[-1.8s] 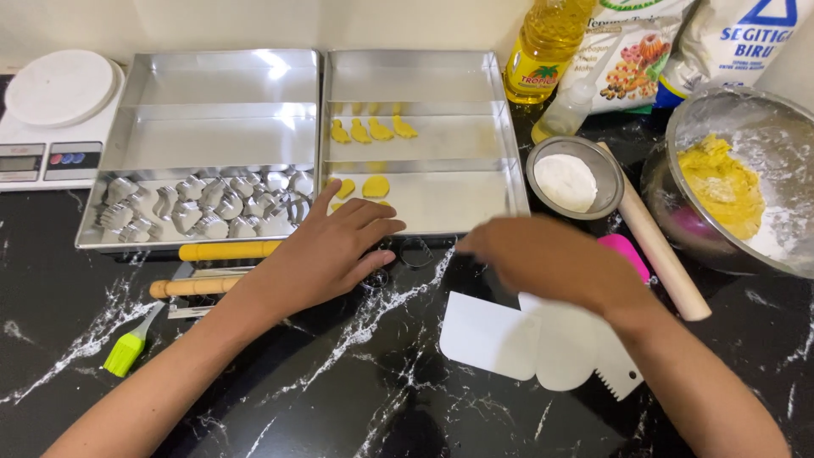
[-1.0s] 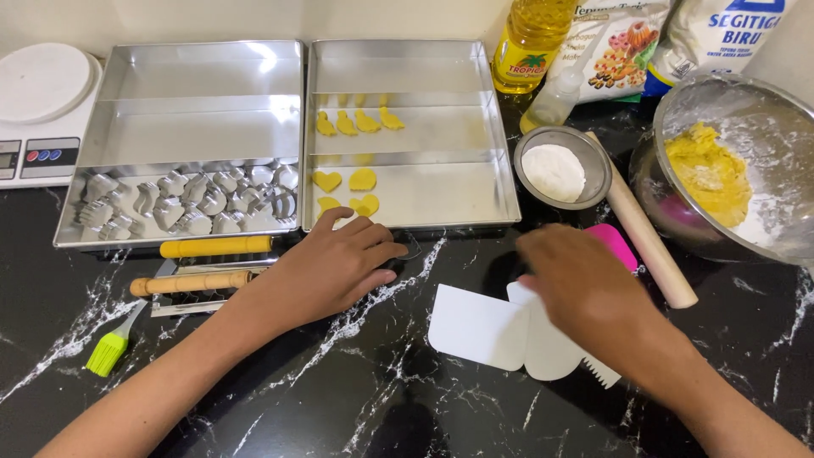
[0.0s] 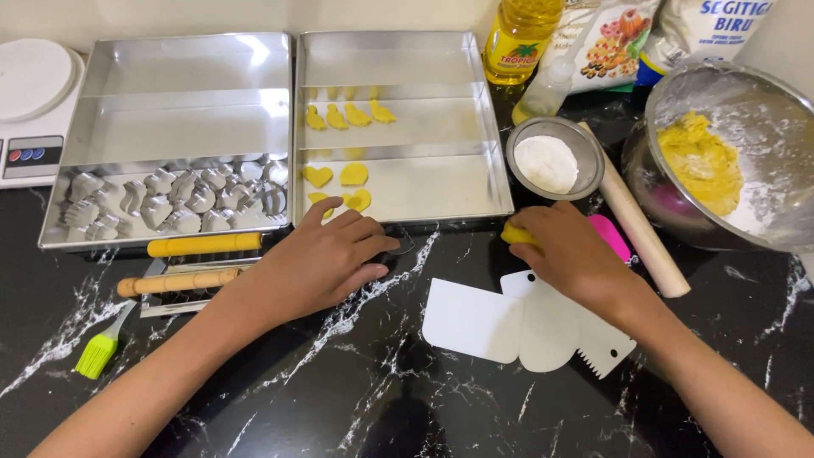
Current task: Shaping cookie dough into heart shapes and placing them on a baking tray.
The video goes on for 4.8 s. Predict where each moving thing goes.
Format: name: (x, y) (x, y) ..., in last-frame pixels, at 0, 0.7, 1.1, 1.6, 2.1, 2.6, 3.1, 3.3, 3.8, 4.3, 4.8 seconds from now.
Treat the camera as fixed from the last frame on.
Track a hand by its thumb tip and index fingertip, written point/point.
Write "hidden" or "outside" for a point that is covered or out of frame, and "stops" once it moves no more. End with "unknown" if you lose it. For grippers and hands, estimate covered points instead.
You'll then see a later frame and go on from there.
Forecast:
lump of yellow dough: (519, 233) (462, 248) (434, 264) (439, 243) (393, 255) (330, 229) (339, 254) (339, 252) (362, 242) (348, 234) (479, 331)
white rectangular scraper: (472, 321) (472, 321) (472, 321) (472, 321) (472, 321) (443, 317) (465, 307) (481, 288) (521, 289) (520, 289) (539, 284)
white rounded scraper: (544, 327) (544, 327) (544, 327) (544, 327) (544, 327) (544, 327) (544, 327) (544, 327) (544, 327) (544, 333) (534, 304)
white serrated scraper: (600, 343) (600, 343) (600, 343) (600, 343) (600, 343) (600, 343) (600, 343) (600, 343) (600, 343) (599, 322) (598, 306)
left hand: (386, 273)/(393, 247) (384, 273)/(393, 248) (381, 268)/(389, 244) (388, 258)/(393, 212) (426, 285)/(405, 201) (345, 202)/(359, 210) (359, 208)/(358, 261) (356, 204)/(358, 259) (395, 249)/(389, 236) (377, 236)/(383, 221) (479, 342)/(490, 280)
right hand: (514, 250)/(514, 226) (466, 264)/(465, 242) (455, 277)/(431, 256) (441, 260)/(422, 239) (446, 227)/(410, 224) (445, 361)/(435, 279) (459, 336)/(459, 269) (483, 319)/(478, 249) (536, 314)/(513, 269) (562, 375)/(497, 265) (588, 342)/(513, 239)

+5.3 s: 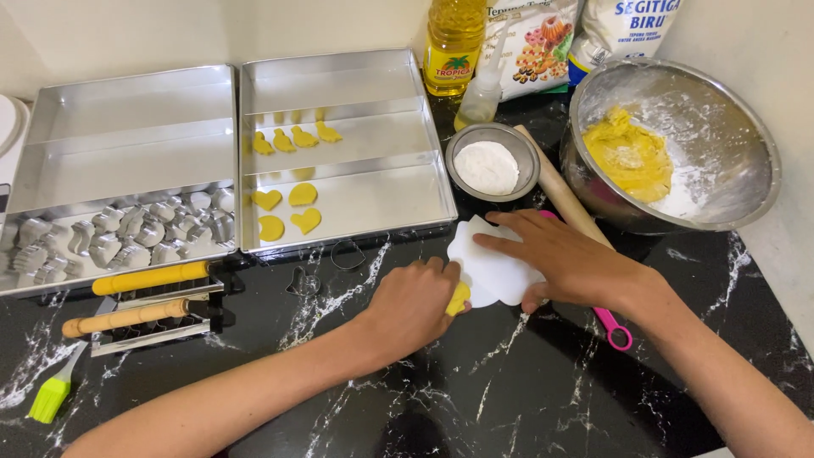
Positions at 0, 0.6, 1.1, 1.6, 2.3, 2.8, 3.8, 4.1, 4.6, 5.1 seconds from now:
lump of yellow dough: (455, 298) (344, 284) (384, 274) (404, 258) (377, 271) (367, 310) (367, 255) (396, 238) (421, 243) (378, 281)
left hand: (457, 307)/(441, 282) (379, 268)/(364, 287) (389, 303)/(380, 222) (387, 309)/(386, 210) (327, 232)/(396, 242) (373, 247)/(380, 288) (298, 200)/(362, 217) (299, 193)/(363, 208) (288, 176)/(333, 182) (324, 263)/(324, 250)
right hand: (530, 316)/(468, 234) (399, 262)/(395, 238) (416, 261)/(389, 219) (419, 214)/(398, 221) (376, 272)/(371, 242) (386, 240)/(381, 199) (346, 293)/(338, 216) (365, 255)/(371, 209) (399, 237)/(403, 253) (370, 317)/(375, 270)

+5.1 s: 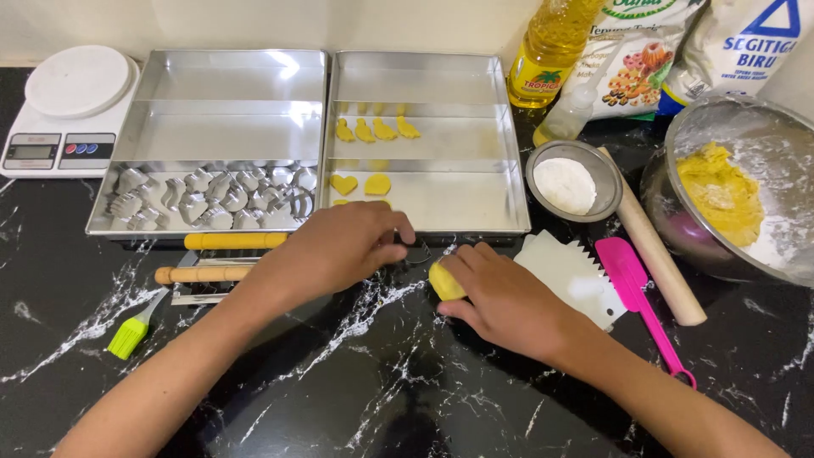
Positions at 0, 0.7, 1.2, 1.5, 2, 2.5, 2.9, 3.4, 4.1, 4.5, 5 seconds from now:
lump of yellow dough: (448, 280) (450, 289) (448, 290) (449, 285) (440, 274) (448, 267) (417, 275) (380, 265) (390, 256) (435, 268) (490, 284)
round metal cookie cutter: (415, 251) (412, 253) (362, 215) (329, 190) (310, 188) (293, 187) stops
left hand: (402, 255)/(401, 242) (378, 260)/(394, 258) (378, 252)/(380, 256) (309, 198)/(309, 198) (265, 190)/(284, 188) (425, 294)/(426, 236) (448, 314)/(422, 229) (406, 257)/(409, 249) (368, 216)/(394, 231) (373, 259)/(432, 241) (372, 227)/(419, 234)
right hand: (436, 314)/(445, 269) (448, 324)/(434, 267) (446, 324)/(431, 270) (447, 317)/(436, 271) (434, 301)/(429, 261) (443, 291)/(443, 251) (446, 256)/(426, 255) (467, 227)/(460, 215) (420, 291)/(431, 240) (432, 282)/(437, 228) (485, 231)/(470, 256)

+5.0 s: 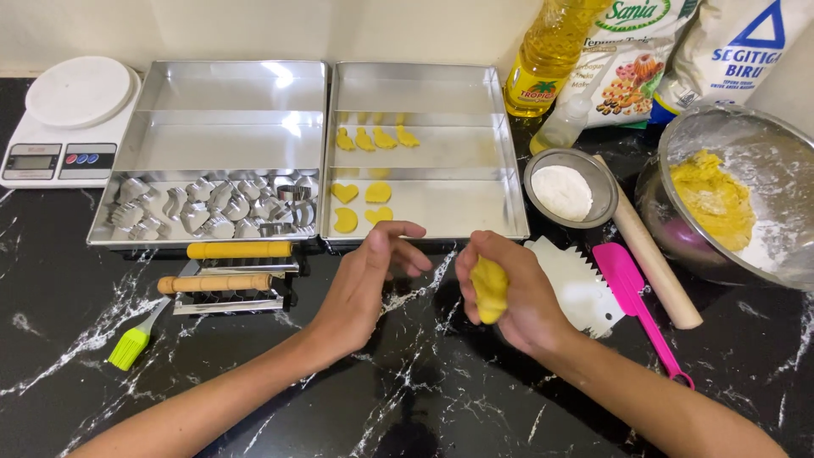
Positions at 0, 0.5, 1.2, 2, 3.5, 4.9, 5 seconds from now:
lump of yellow dough: (490, 288) (475, 294) (405, 277) (422, 278) (604, 257) (627, 274) (627, 274)
metal baking tray with dough shapes: (421, 151) (421, 151) (421, 151) (421, 151) (421, 151) (424, 175) (426, 179)
left hand: (374, 232)/(419, 238) (418, 260)/(418, 247) (443, 295)/(430, 246) (440, 295)/(424, 263) (441, 253)/(446, 235) (388, 281)/(403, 272) (382, 292)/(404, 279)
right hand: (484, 234)/(470, 259) (465, 236)/(465, 288) (494, 229)/(438, 254) (485, 241)/(483, 222) (590, 284)/(596, 237) (527, 283)/(524, 271) (527, 290)/(524, 278)

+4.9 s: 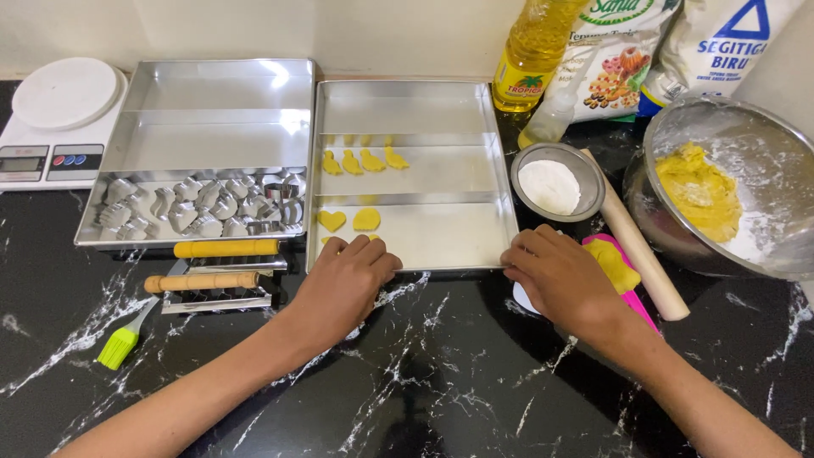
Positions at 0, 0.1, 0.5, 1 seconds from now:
metal baking tray with dough shapes: (410, 174) (411, 178) (417, 207) (415, 219)
left hand: (374, 279)/(390, 269) (369, 289)/(390, 276) (391, 325)/(391, 322) (382, 347)/(381, 337)
right hand: (511, 277)/(507, 265) (511, 284)/(508, 273) (521, 322)/(518, 308) (493, 345)/(485, 332)

